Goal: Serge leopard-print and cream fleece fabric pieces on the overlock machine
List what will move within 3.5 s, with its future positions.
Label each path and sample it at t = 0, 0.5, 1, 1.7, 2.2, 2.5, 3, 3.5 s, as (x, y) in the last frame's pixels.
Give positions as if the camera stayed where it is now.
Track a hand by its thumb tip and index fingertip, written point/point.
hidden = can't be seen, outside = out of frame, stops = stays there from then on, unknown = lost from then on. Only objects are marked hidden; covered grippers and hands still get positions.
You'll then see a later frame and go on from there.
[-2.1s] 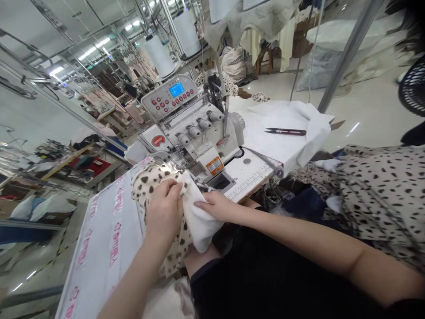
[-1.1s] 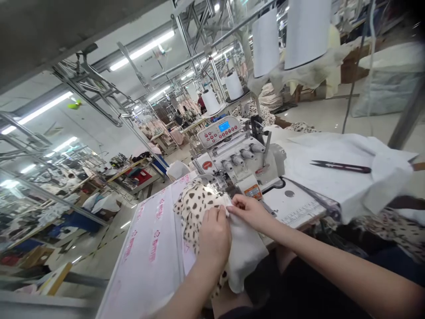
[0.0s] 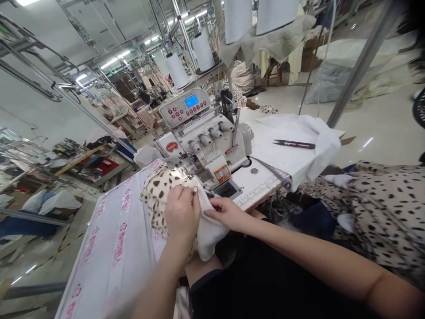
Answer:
leopard-print fleece hood with cream lining and ears: (176, 199) (174, 199) (173, 200) (180, 205) (186, 230) (190, 239) (190, 249) (189, 246)
left hand: (195, 193)/(195, 195) (197, 196)/(198, 189) (204, 197)/(200, 187) (184, 254)/(181, 250) (237, 310)/(243, 302) outside/(245, 312) outside outside
right hand: (206, 212)/(211, 217) (206, 213)/(219, 216) (209, 210)/(219, 214) (216, 234)/(218, 233) (234, 296)/(234, 291) outside/(245, 312) outside outside

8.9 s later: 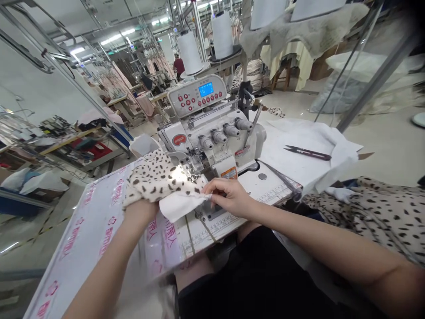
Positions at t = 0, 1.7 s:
leopard-print fleece hood with cream lining and ears: (163, 183) (132, 205)
right hand: (209, 197)/(207, 199) (226, 213)/(225, 215)

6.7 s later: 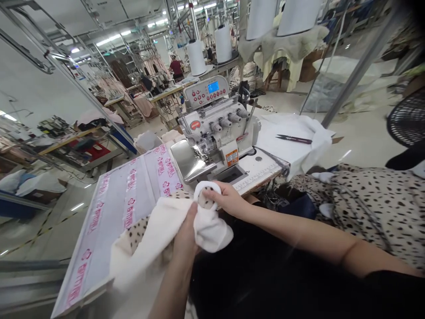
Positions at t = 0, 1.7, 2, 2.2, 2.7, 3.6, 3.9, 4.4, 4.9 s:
leopard-print fleece hood with cream lining and ears: (169, 232) (198, 232) (201, 225) (196, 230) (202, 231) (225, 241) (255, 263) (260, 228) (256, 235)
right hand: (205, 191)/(205, 193) (224, 196)/(220, 198) (227, 193)/(225, 195) (231, 184)/(229, 193) (236, 187)/(231, 188) (246, 217)/(244, 231) (241, 246)/(234, 238) (231, 204)/(222, 203) (206, 235)/(214, 220)

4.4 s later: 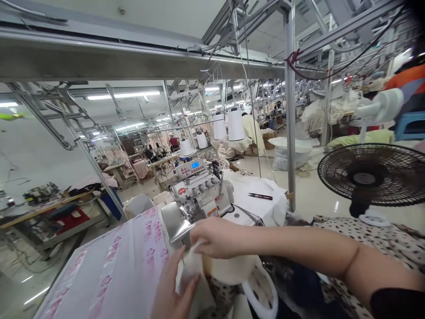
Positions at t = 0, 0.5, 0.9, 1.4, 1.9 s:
leopard-print fleece hood with cream lining and ears: (226, 275) (225, 284) (220, 299) (185, 293) (173, 295)
left hand: (193, 271)/(186, 250) (182, 274)/(186, 265) (175, 282)/(179, 280) unknown
right hand: (201, 249)/(195, 249) (182, 273)/(189, 264) (178, 284)/(176, 275) (182, 259)/(190, 258) outside

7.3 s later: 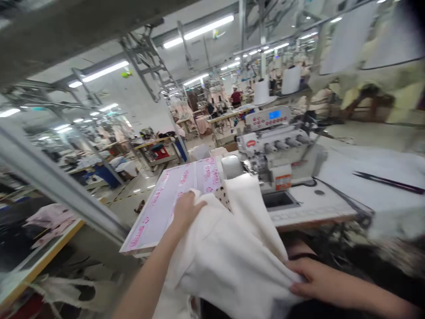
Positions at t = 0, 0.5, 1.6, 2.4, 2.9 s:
large cream fleece garment piece: (222, 257) (226, 241) (241, 238) (242, 220) (243, 222)
left hand: (202, 202)/(194, 197) (261, 233)/(263, 239) (254, 177)/(249, 178) (254, 175)/(250, 178) (254, 178)/(254, 181)
right hand: (292, 289)/(288, 287) (274, 245)/(276, 245) (279, 233)/(280, 238) (267, 239)/(280, 251) (269, 236)/(277, 249)

